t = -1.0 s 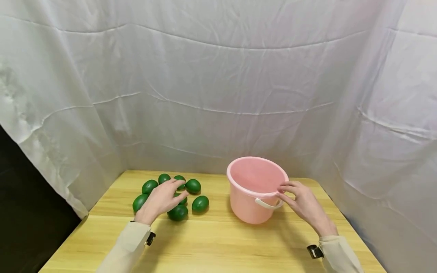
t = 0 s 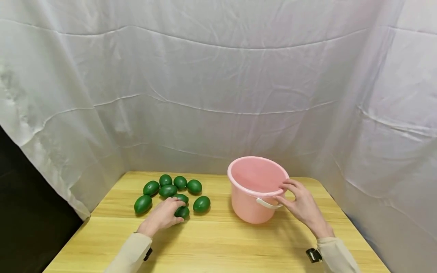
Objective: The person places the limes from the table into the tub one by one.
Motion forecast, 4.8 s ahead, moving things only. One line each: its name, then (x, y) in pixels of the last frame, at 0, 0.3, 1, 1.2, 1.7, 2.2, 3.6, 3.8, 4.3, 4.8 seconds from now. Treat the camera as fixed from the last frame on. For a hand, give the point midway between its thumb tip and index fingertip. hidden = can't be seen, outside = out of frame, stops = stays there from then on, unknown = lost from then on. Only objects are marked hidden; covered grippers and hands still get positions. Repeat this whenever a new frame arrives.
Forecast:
green lime: (181, 213) (182, 214) (185, 216) (184, 211) (184, 193) (188, 187) (206, 171) (211, 168) (218, 165) (231, 168)
left hand: (186, 212) (187, 214) (192, 214) (191, 210) (192, 190) (196, 183) (215, 167) (219, 166) (226, 163) (237, 165)

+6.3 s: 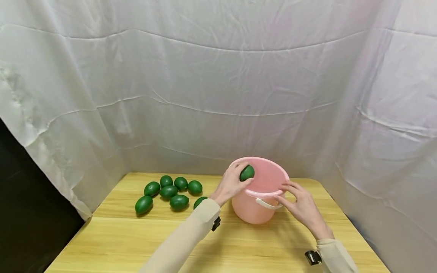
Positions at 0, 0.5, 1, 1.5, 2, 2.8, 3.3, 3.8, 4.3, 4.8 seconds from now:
left hand: (254, 171) (256, 172) (252, 172) (246, 171) (232, 173) (211, 183) (195, 196) (188, 200) (188, 201) (189, 204)

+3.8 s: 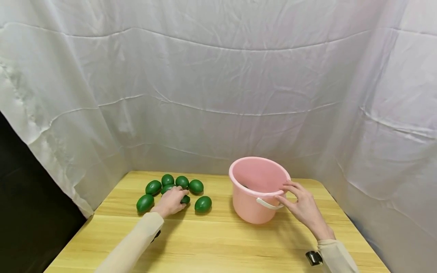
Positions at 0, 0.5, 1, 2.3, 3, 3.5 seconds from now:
green lime: (184, 199) (184, 201) (185, 203) (191, 187) (195, 178) (204, 169)
left hand: (189, 199) (189, 200) (190, 204) (199, 183) (204, 172) (212, 165)

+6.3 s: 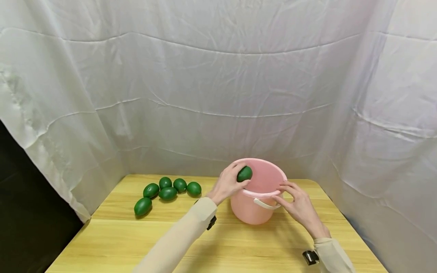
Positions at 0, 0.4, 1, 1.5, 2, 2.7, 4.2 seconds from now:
left hand: (251, 172) (252, 174) (252, 174) (250, 173) (247, 172) (233, 172) (205, 198)

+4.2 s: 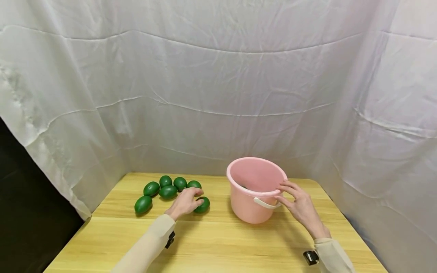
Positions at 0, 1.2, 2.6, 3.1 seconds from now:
green lime: (202, 205) (204, 209) (207, 188) (209, 173)
left hand: (206, 197) (209, 210) (215, 187) (216, 168)

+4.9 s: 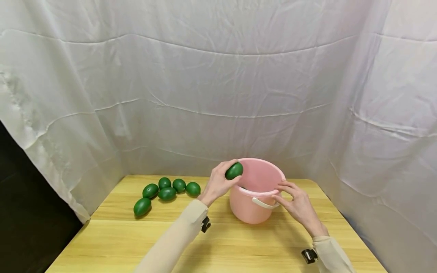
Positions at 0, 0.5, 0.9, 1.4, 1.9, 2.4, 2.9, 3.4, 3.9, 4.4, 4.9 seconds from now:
green lime: (234, 171) (240, 174) (243, 175) (244, 176) (244, 176) (251, 183) (258, 190) stops
left hand: (241, 168) (247, 171) (250, 174) (251, 173) (251, 173) (250, 174) (250, 175) (246, 174) (231, 175) (216, 179) (202, 188)

